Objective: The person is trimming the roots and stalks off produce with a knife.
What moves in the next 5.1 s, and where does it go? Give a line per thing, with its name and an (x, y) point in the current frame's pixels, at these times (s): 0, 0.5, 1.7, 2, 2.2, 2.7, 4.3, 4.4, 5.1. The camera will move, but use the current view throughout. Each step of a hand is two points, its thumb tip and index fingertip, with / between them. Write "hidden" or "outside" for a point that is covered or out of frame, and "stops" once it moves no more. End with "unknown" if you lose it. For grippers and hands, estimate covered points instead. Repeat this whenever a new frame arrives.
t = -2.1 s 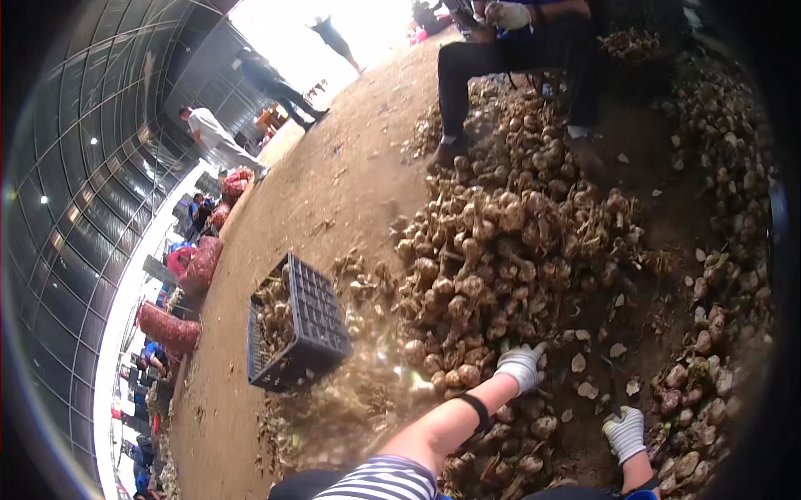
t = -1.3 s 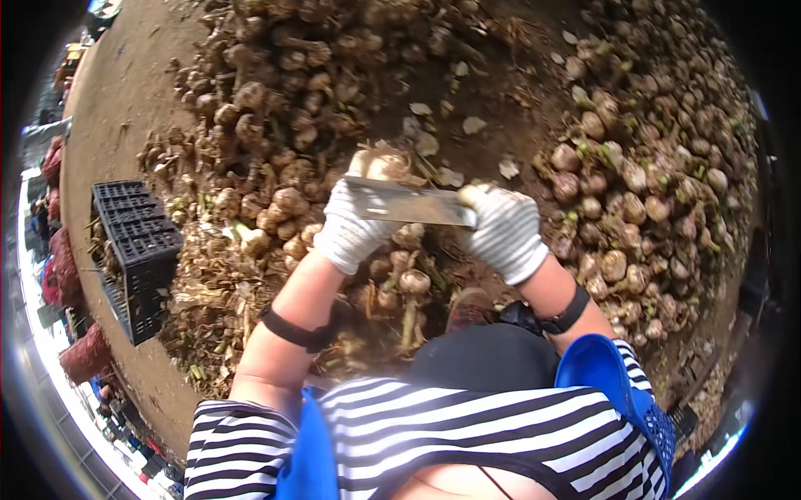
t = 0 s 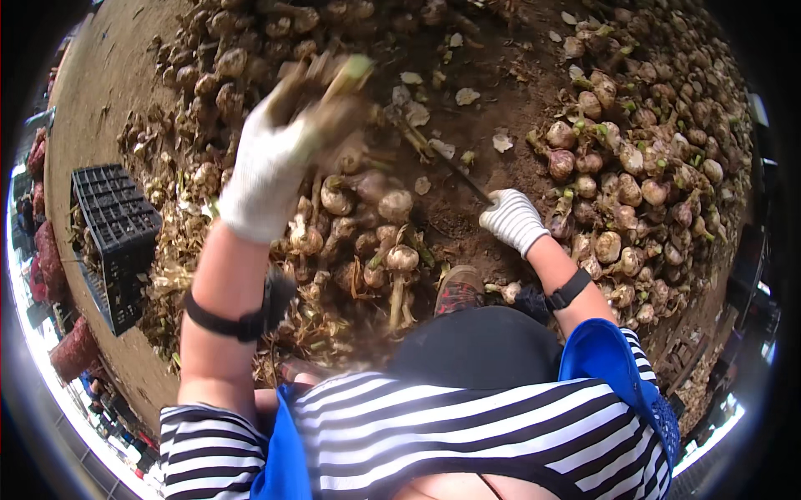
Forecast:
broad steel knife: (451, 166) (472, 142) (464, 134) (427, 156) (412, 164) (465, 156) (456, 166) (468, 164) (406, 170)
purplish garlic bulb: hidden hidden (349, 139) (367, 168) (381, 189) (652, 148) hidden hidden hidden
garlic bulb: hidden hidden hidden hidden hidden hidden (366, 202) (367, 192) (360, 185)
left hand: (350, 106)/(354, 70) (364, 198)/(380, 150) (365, 170)/(343, 106) (364, 182)/(374, 148) (394, 189)/(404, 160) (454, 115)/(474, 63) (409, 184)/(386, 146) (400, 174)/(372, 140) (384, 174)/(389, 164)
right hand: (487, 211)/(486, 207) (482, 196)/(480, 190) (479, 193)/(477, 190) (459, 202)/(458, 197) (459, 203)/(458, 194) (473, 198)/(475, 197) (480, 195)/(480, 188) (494, 195)/(494, 189) (454, 209)/(450, 197)

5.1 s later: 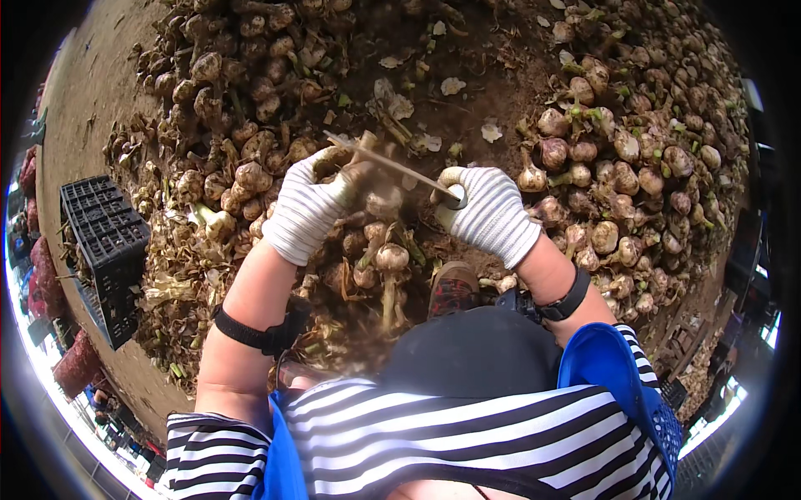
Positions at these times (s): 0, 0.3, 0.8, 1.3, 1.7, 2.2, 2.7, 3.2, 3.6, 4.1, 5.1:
broad steel knife: (393, 165) (446, 173) (447, 144) (382, 186) (358, 214) (448, 129) (405, 174) (478, 139) (425, 174) (380, 195) (443, 179)
garlic bulb: (344, 184) (372, 140) hidden hidden hidden hidden hidden hidden hidden hidden hidden
garlic bulb: hidden hidden hidden (338, 153) (359, 176) (317, 139) (284, 182) hidden hidden hidden hidden
garlic bulb: hidden hidden (323, 194) hidden hidden hidden hidden hidden (372, 138) (355, 168) (304, 152)
left hand: (369, 171)/(374, 160) (397, 144)/(379, 78) (245, 202)/(258, 147) (340, 197)/(352, 157) (369, 204)/(380, 172) (332, 166)/(324, 124) (322, 154)/(305, 111) (398, 217)/(370, 185) (373, 169)/(355, 112) (365, 197)/(378, 171) (305, 119)/(328, 108)
right hand: (445, 204)/(440, 192) (471, 206)/(472, 199) (466, 192)/(465, 188) (445, 191)/(446, 183) (424, 199)/(427, 189) (452, 192)/(453, 183) (444, 217)/(445, 214) (474, 189)/(475, 185) (474, 196)/(475, 186) (441, 191)/(447, 184) (477, 209)/(476, 199)

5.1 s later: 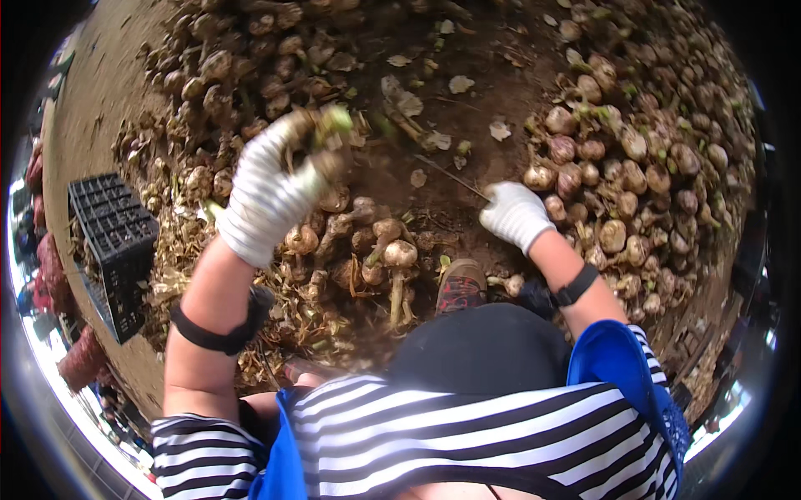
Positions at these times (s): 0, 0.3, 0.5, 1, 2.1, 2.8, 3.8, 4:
broad steel knife: (451, 176) (463, 135) (467, 141) (416, 183) (414, 148) (463, 135) (454, 150) (453, 127)
garlic bulb: (313, 150) (715, 172) hidden hidden hidden hidden hidden hidden
green-stalked garlic bulb: hidden hidden hidden (358, 146) (371, 209) (672, 218) hidden hidden
garlic bulb: (313, 148) (313, 148) (313, 148) (313, 148) (313, 148) hidden (355, 198) (338, 150)
left hand: (314, 116)/(336, 106) (369, 167)/(359, 121) (316, 216)/(324, 160) (386, 184)/(358, 112) (376, 185)/(397, 156) (308, 135)/(308, 90) (371, 169)/(375, 146) (343, 140)/(328, 110)
right hand: (485, 206)/(483, 197) (476, 184)/(473, 181) (477, 188)/(474, 187) (472, 194)/(473, 186) (456, 194)/(454, 190) (476, 183)/(475, 178) (493, 177)/(496, 170) (485, 171)/(490, 162)

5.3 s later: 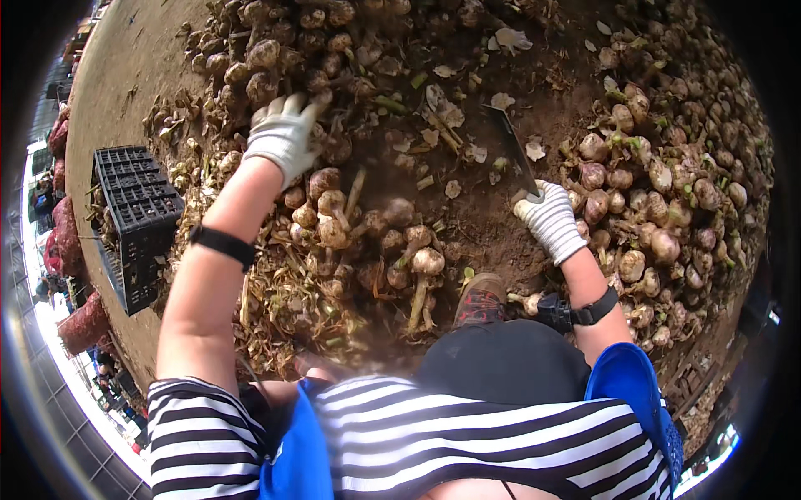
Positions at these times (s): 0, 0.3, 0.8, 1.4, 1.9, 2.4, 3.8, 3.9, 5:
broad steel knife: (512, 149) (495, 148) (492, 155) (418, 195) (503, 149) (466, 159) (440, 186) (439, 184) (452, 166)
garlic bulb: hidden hidden hidden (406, 156) (421, 177) (392, 188) hidden hidden hidden
small garlic bulb: hidden hidden hidden hidden hidden hidden (392, 155) (394, 153) (382, 178)
left hand: (322, 146)/(326, 96) (315, 168)/(328, 125) (356, 146)/(383, 134) (409, 166)/(415, 138) (442, 201)/(425, 145) (393, 172)/(408, 153) (391, 187)/(387, 133) (393, 188)/(389, 132) (392, 174)/(397, 152)
right hand: (516, 201)/(515, 197) (505, 202)/(504, 200) (501, 210)/(500, 207) (484, 205)/(486, 196) (520, 197)/(523, 191) (484, 220)/(483, 215) (488, 212)/(490, 203) (488, 211)/(490, 202) (479, 216)/(478, 213)

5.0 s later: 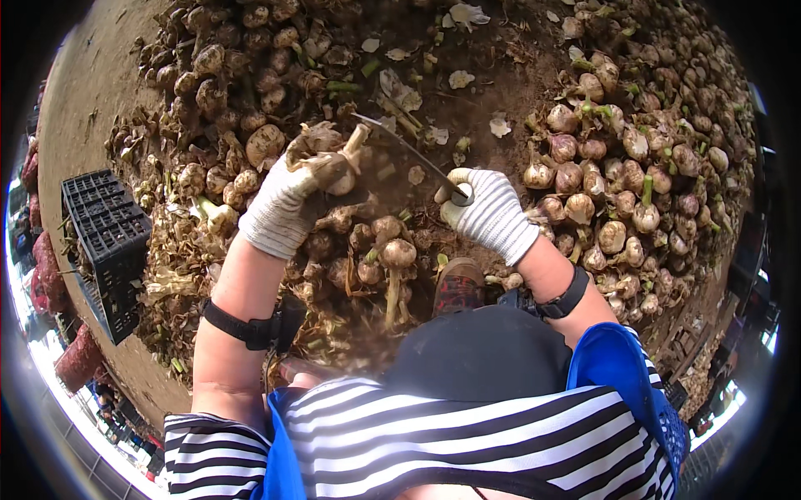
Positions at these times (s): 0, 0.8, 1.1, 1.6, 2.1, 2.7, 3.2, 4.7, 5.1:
broad steel knife: (411, 152) (457, 126) (434, 159) (381, 199) (433, 147) (394, 182) (477, 128) (363, 214) (453, 135)
garlic bulb: hidden hidden (378, 165) (371, 168) (335, 153) (339, 186) hidden hidden hidden
garlic bulb: (387, 229) (387, 229) (387, 229) (387, 229) (387, 229) (387, 229) hidden (376, 179) (333, 152)
left hand: (344, 170)/(349, 145) (385, 199)/(374, 155) (383, 192)/(380, 155) (392, 189)/(391, 168) (347, 165)/(341, 131) (354, 178)/(346, 160) (414, 218)/(386, 186) (374, 183)/(377, 162) (321, 129)/(333, 123)
right hand: (444, 202)/(443, 199) (471, 180)/(471, 177) (474, 199)/(475, 192) (446, 199)/(451, 191) (460, 201)/(459, 198) (456, 206)/(454, 197) (486, 183)/(486, 180) (438, 205)/(442, 199) (472, 195)/(471, 191)

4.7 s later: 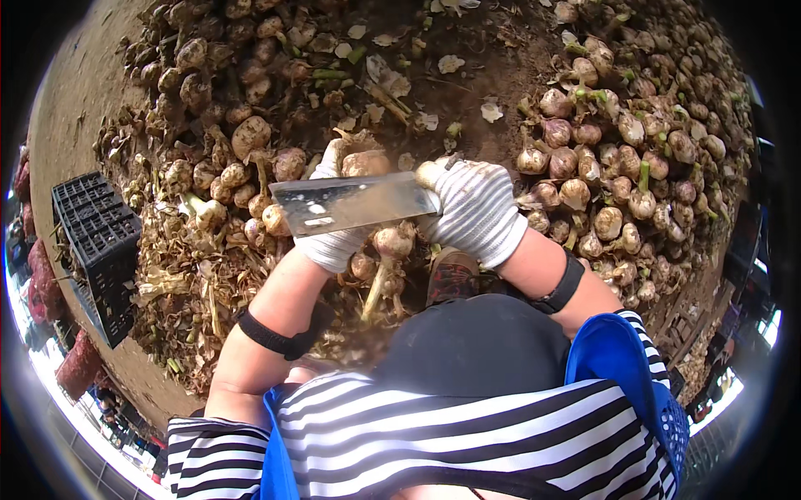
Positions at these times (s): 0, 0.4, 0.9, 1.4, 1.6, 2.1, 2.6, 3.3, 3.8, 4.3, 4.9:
broad steel knife: (353, 203) (445, 120) (390, 138) (475, 119) (473, 124) (443, 112) (331, 178) (422, 102) (416, 164) (465, 114) (371, 179)
garlic bulb: (365, 166) (321, 139) (344, 158) hidden hidden hidden hidden hidden hidden hidden hidden
large garlic bulb: (252, 139) (252, 139) (252, 139) (267, 137) (273, 137) (287, 136) (332, 132) (295, 116) (246, 150) hidden hidden
purplish garlic bulb: (289, 165) (289, 165) (289, 165) (289, 165) (289, 165) (289, 165) (289, 165) (289, 165) (289, 165) (320, 150) (354, 135)
left hand: (364, 170)/(367, 148) (308, 116)/(321, 109) (370, 150)/(355, 129) (293, 100)/(270, 58) (266, 173)/(271, 128) (296, 147)/(295, 118) (354, 159)/(358, 117) (278, 110)/(304, 101) (216, 116)/(271, 74) (341, 193)/(337, 141) (374, 171)/(360, 120)
right hand: (431, 191)/(434, 185) (465, 181)/(464, 176) (440, 187)/(440, 178) (475, 171)/(475, 164) (470, 176)/(470, 166) (462, 164)/(464, 163) (411, 173)/(414, 157) (441, 170)/(438, 164) (444, 201)/(445, 198) (470, 168)/(466, 165) (442, 185)/(448, 176)

